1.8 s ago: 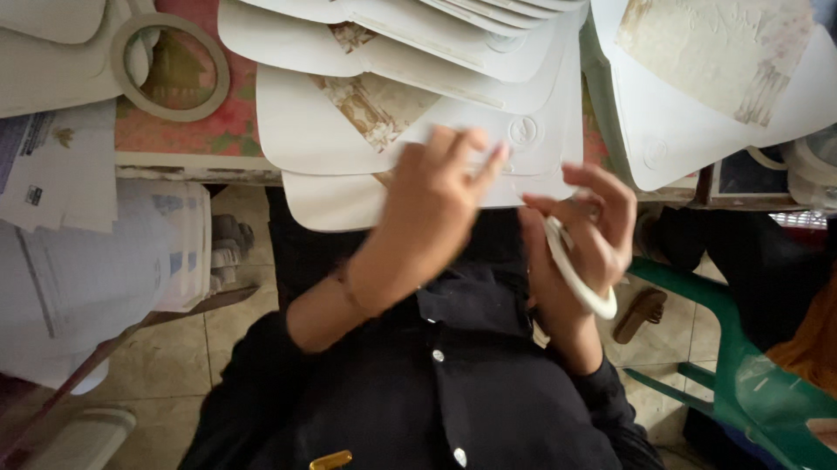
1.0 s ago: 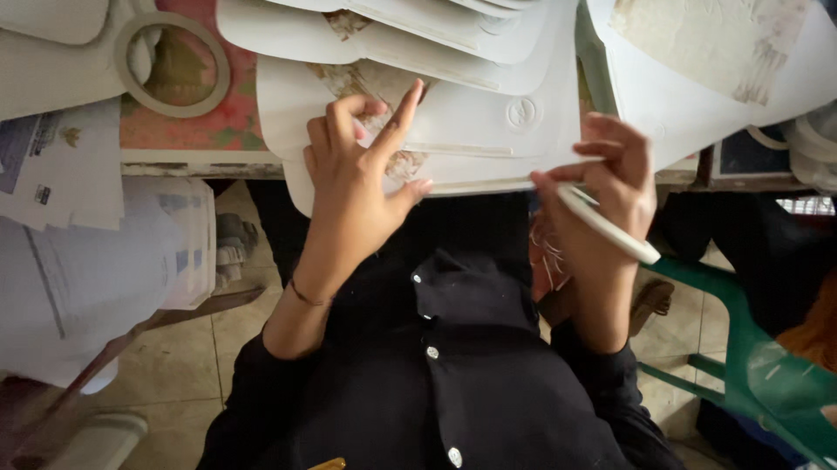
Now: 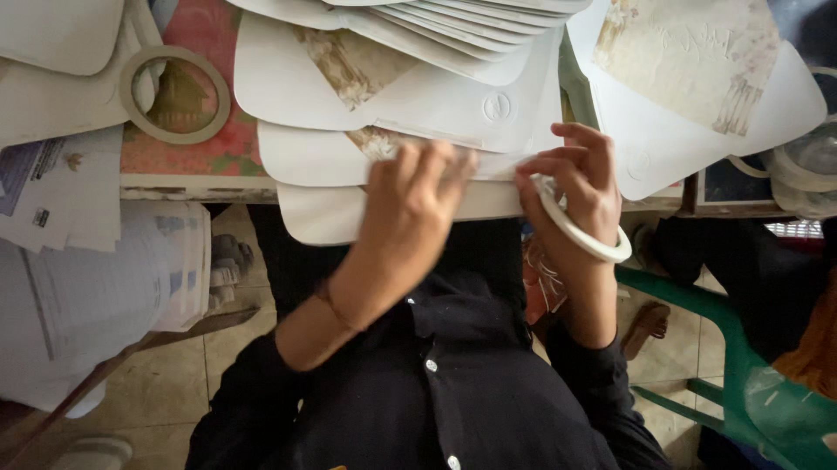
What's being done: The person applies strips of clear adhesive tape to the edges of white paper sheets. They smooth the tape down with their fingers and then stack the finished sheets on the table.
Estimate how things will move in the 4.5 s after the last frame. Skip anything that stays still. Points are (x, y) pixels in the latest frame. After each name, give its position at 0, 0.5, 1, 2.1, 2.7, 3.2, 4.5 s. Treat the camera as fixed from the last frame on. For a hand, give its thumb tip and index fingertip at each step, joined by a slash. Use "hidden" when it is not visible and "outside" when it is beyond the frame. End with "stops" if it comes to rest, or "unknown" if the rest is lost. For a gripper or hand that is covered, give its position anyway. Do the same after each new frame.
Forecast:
white adhesive tape roll: (583, 222) (558, 270) (492, 261) (604, 261) (575, 231) (567, 207) (550, 251)
small dark cutting blade: (486, 143) (445, 132) (406, 121) (523, 167) (489, 117) (461, 76) hidden
white sheet with floral print: (399, 149) (397, 149) (380, 68) stops
white sheet with floral print: (360, 213) (360, 213) (395, 196) (393, 212) (397, 151) (395, 116) (386, 102)
left hand: (447, 172)/(472, 139) (482, 180)/(496, 163) (409, 207)/(395, 119) (489, 216)/(504, 148) (396, 131)/(444, 86) (398, 133)/(449, 84) (438, 130)/(436, 65)
right hand: (523, 172)/(526, 170) (504, 206)/(512, 200) (425, 216)/(428, 215) (537, 193)/(559, 196) (518, 163)/(527, 171) (513, 146)/(514, 151) (494, 186)/(490, 183)

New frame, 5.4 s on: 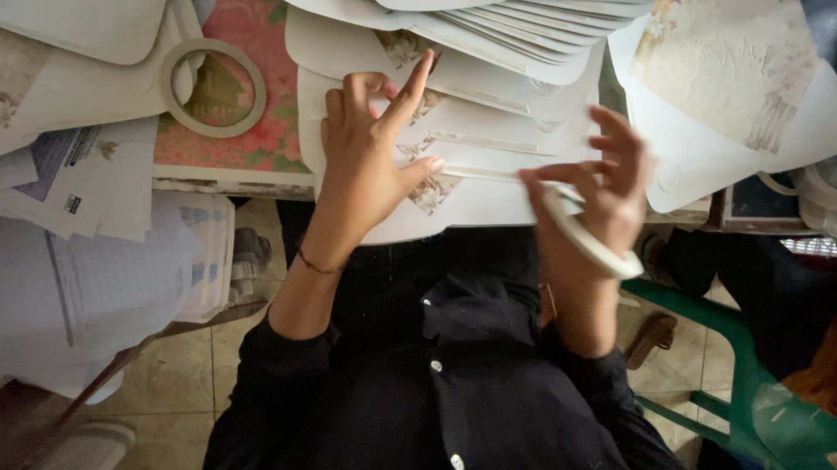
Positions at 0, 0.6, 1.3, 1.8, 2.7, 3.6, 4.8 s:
white adhesive tape roll: (591, 232) (607, 229) (618, 220) (587, 267) (633, 267) (621, 244) (539, 268)
small dark cutting blade: (434, 61) hidden hidden hidden (438, 106) hidden (458, 130)
white sheet with floral print: (445, 154) (449, 118) (446, 78) (446, 78) (446, 78) hidden hidden
white sheet with floral print: (451, 202) (445, 165) (443, 132) (444, 130) (439, 74) stops
white sheet with floral print: hidden (421, 199) (421, 199) (421, 199) (463, 185) (445, 141) (431, 80)
white sheet with floral print: hidden hidden hidden hidden hidden (391, 214) (447, 199)
left hand: (435, 163)/(426, 59) (530, 171)/(519, 64) (489, 171)/(516, 143) (504, 170)/(534, 141) (458, 213)/(434, 107) (465, 155)/(514, 119) (458, 214)/(451, 126)
right hand: (519, 170)/(530, 179) (548, 173)/(570, 177) (558, 159)/(561, 159) (534, 203)/(538, 197) (557, 213)/(572, 216) (561, 178)/(561, 178) (473, 216)/(474, 218)

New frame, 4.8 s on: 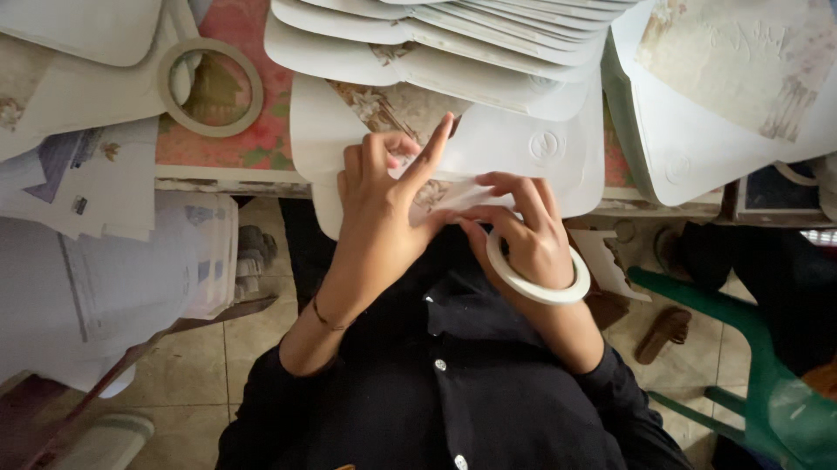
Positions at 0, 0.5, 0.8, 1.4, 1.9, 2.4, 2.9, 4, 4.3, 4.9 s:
white adhesive tape roll: (538, 265) (637, 257) (670, 264) (610, 245) (568, 264) (575, 273) (639, 264) (591, 267) (567, 265) (594, 271)
small dark cutting blade: (454, 125) (502, 120) (499, 119) (492, 115) (485, 112) (453, 118) hidden hidden (482, 122) (451, 121)
white sheet with floral print: (445, 196) (461, 201) (461, 209) (445, 148) (431, 85) stops
white sheet with floral print: hidden hidden hidden (407, 207) (407, 207) (452, 198) (431, 205) (434, 146) (442, 146) (442, 146)
white sheet with floral print: hidden hidden hidden hidden hidden hidden hidden (403, 208) (403, 208) (457, 197)
left hand: (456, 210)/(444, 121) (492, 206)/(496, 115) (470, 167)/(549, 134) (505, 196)/(531, 162) (449, 173)/(477, 108) (455, 216)/(444, 114) (538, 217)/(547, 138) (510, 191)/(526, 169) (437, 168)/(466, 115) (452, 215)/(442, 116)
right hand: (470, 213)/(471, 215) (565, 206)/(586, 207) (590, 188)/(621, 196) (554, 172)/(560, 179) (501, 215)/(501, 210) (500, 219)/(515, 195) (574, 202)/(597, 206) (542, 201)/(549, 201) (502, 216)/(503, 209) (513, 218)/(532, 199)

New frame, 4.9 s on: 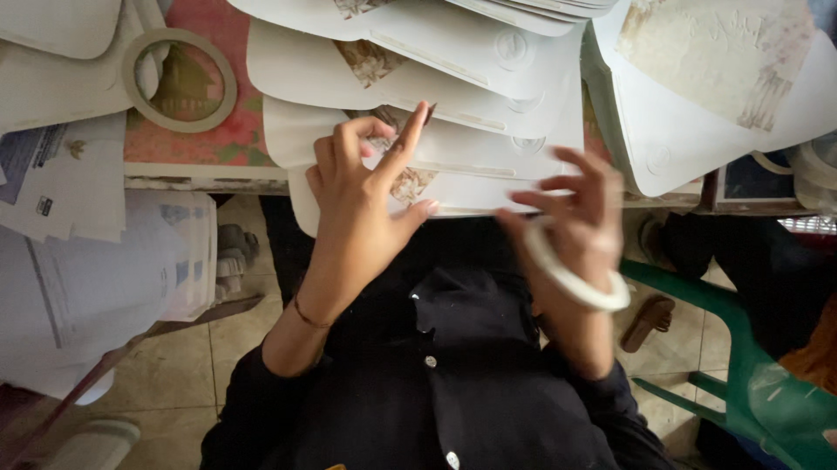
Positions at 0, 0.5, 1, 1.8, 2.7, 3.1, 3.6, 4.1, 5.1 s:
white adhesive tape roll: (575, 264) (624, 256) (598, 226) (552, 254) (612, 249) (639, 259) (594, 225) (575, 253) (517, 260)
small dark cutting blade: (430, 112) hidden hidden (446, 113) (441, 141) hidden hidden hidden (439, 124)
white sheet with floral print: (425, 137) (425, 137) (412, 123) (402, 79) stops
white sheet with floral print: (438, 191) (407, 201) (417, 151) (426, 155) (424, 142) (424, 142) hidden hidden hidden
white sheet with floral print: hidden hidden (367, 205) (367, 205) (443, 194) (429, 200) (414, 142) (412, 141) (398, 81)
white sheet with floral print: hidden hidden hidden hidden hidden hidden (380, 204) (380, 204) (429, 191)
left hand: (434, 209)/(421, 107) (530, 210)/(522, 124) (437, 145)/(482, 104) (412, 166)/(440, 111) (445, 199)/(435, 132) (495, 182)/(527, 123) (451, 185)/(492, 151) (486, 187)/(504, 160) (429, 200)/(430, 117)
right hand: (495, 211)/(514, 192) (556, 190)/(572, 193) (542, 162)/(547, 158) (484, 208)/(486, 201) (542, 195)/(563, 203) (561, 184)/(591, 192) (536, 165)/(538, 170) (527, 183)/(534, 181) (445, 211)/(450, 210)

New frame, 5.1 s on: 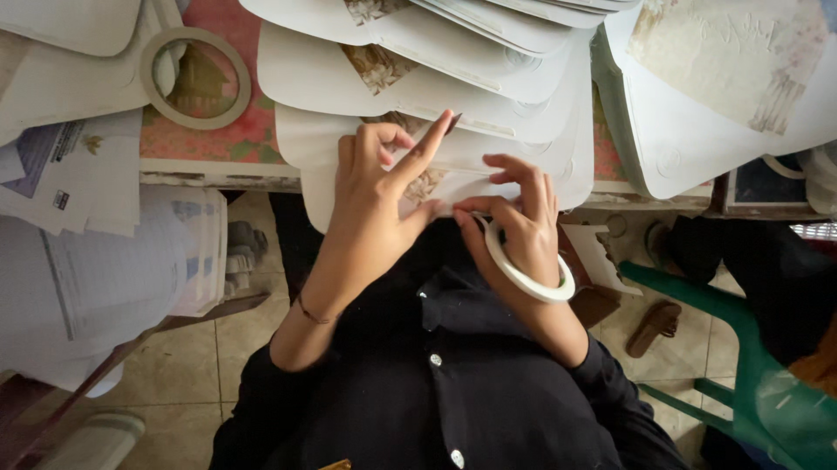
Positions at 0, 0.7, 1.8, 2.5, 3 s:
white adhesive tape roll: (528, 258) (619, 246) (589, 254) (528, 260) (628, 252)
small dark cutting blade: (452, 123) (534, 118) hidden (435, 111) (464, 123)
white sheet with floral print: (442, 189) (427, 199) (425, 141) (432, 138) (432, 138)
white sheet with floral print: hidden hidden (410, 202) (440, 190) (447, 193)
left hand: (441, 198)/(444, 115) (503, 189)/(528, 108) (527, 183)/(538, 160) (443, 204)/(427, 106) (459, 204)/(460, 115)
right hand: (458, 209)/(462, 208) (556, 198)/(573, 201) (537, 193)/(543, 193) (465, 205)/(466, 208) (560, 197)/(579, 199)

